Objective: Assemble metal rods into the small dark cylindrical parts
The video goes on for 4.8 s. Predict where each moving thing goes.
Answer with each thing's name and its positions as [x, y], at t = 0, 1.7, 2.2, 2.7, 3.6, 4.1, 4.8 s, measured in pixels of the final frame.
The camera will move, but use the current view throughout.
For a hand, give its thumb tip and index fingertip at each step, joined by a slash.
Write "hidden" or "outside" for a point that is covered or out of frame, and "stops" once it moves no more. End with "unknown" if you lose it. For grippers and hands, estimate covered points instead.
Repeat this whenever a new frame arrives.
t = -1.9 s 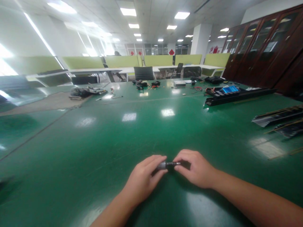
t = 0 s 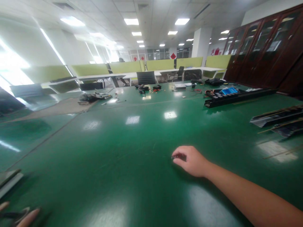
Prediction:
small dark cylindrical part with metal rod: hidden [28, 214] [28, 214] [28, 214] [28, 214] [28, 214] [151, 154]
right hand: [174, 160]/[172, 159] [184, 136]/[173, 142] [196, 133]/[186, 135] [198, 134]/[189, 134] [197, 133]/[188, 133] [184, 137]/[176, 148] [172, 165]/[168, 153]

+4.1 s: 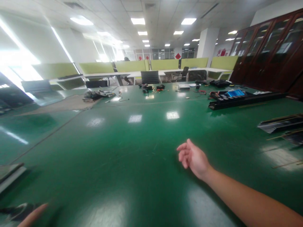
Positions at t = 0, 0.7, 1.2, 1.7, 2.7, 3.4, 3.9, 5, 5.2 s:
small dark cylindrical part with metal rod: [23, 212] [152, 156] [165, 166] [164, 168] [165, 167] [165, 167] [164, 167] stops
right hand: [187, 140]/[178, 150] [173, 168]/[169, 156] [175, 172]/[170, 165] [174, 172]/[169, 167] [172, 171]/[169, 169] stops

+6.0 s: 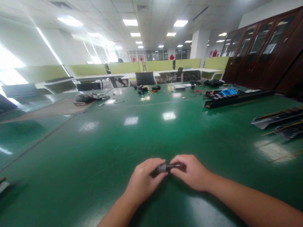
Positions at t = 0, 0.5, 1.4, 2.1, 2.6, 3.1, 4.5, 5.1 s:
small dark cylindrical part with metal rod: [164, 168] [163, 167] [162, 166] [160, 165] [160, 166] [159, 165] [158, 163] [124, 149]
left hand: [164, 173]/[166, 164] [164, 173]/[165, 162] [163, 171]/[164, 162] [162, 170]/[163, 161] [161, 170]/[163, 161] [160, 169]/[162, 161] [159, 168]/[160, 159] [123, 146]/[126, 144]
right hand: [173, 171]/[170, 169] [173, 170]/[171, 169] [174, 169]/[173, 168] [174, 169]/[173, 167] [174, 170]/[173, 168] [174, 167]/[173, 167] [175, 166]/[175, 165] [174, 166]/[174, 164]

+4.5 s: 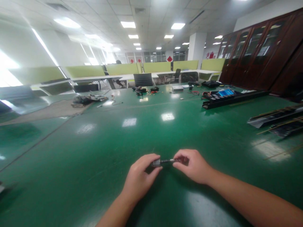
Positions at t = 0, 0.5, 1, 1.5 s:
small dark cylindrical part with metal rod: [158, 163] [123, 150] hidden hidden
left hand: [159, 167]/[160, 158] [123, 147]/[126, 144] unknown
right hand: [174, 165]/[174, 164] [173, 165]/[173, 163] [170, 171]/[170, 170] [169, 170]/[167, 174]

